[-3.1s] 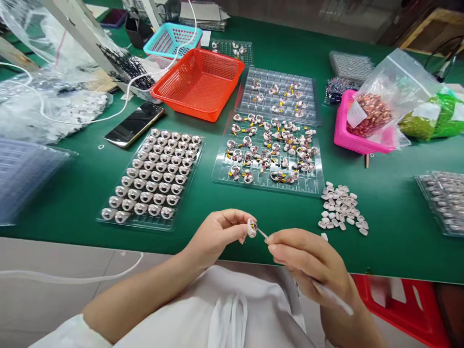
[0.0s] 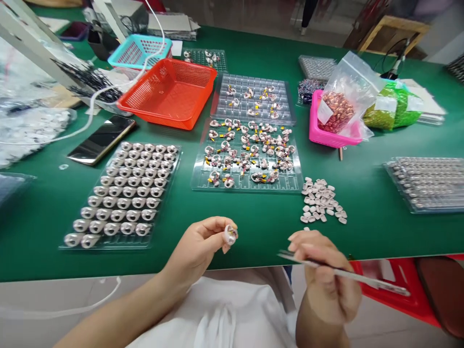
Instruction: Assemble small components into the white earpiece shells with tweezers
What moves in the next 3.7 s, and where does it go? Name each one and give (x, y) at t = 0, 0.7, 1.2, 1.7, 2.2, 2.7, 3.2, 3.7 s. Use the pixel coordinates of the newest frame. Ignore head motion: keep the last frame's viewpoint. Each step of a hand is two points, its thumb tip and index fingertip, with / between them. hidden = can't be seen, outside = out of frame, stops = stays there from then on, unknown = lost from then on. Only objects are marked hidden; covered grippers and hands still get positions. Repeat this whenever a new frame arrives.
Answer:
white earpiece shell: (231, 234) (244, 236) (238, 231) (231, 233) (228, 233) (229, 237) stops
metal tweezers: (342, 273) (305, 221) (269, 231) (262, 226) hidden hidden hidden (252, 228)
small white earpiece cap: hidden (303, 220) (258, 229) (244, 227) (241, 233) (235, 235) stops
left hand: (235, 235)/(232, 238) (249, 236)/(247, 239) (243, 229)/(245, 227) (235, 228)/(237, 225) (235, 229)/(235, 227) (234, 234)/(236, 230) (230, 234)/(238, 229) (229, 235)/(241, 227)
right hand: (342, 267)/(321, 249) (306, 223)/(304, 220) (262, 234)/(259, 227) (246, 233)/(245, 230) (245, 236)/(243, 234) (240, 237)/(237, 234) stops

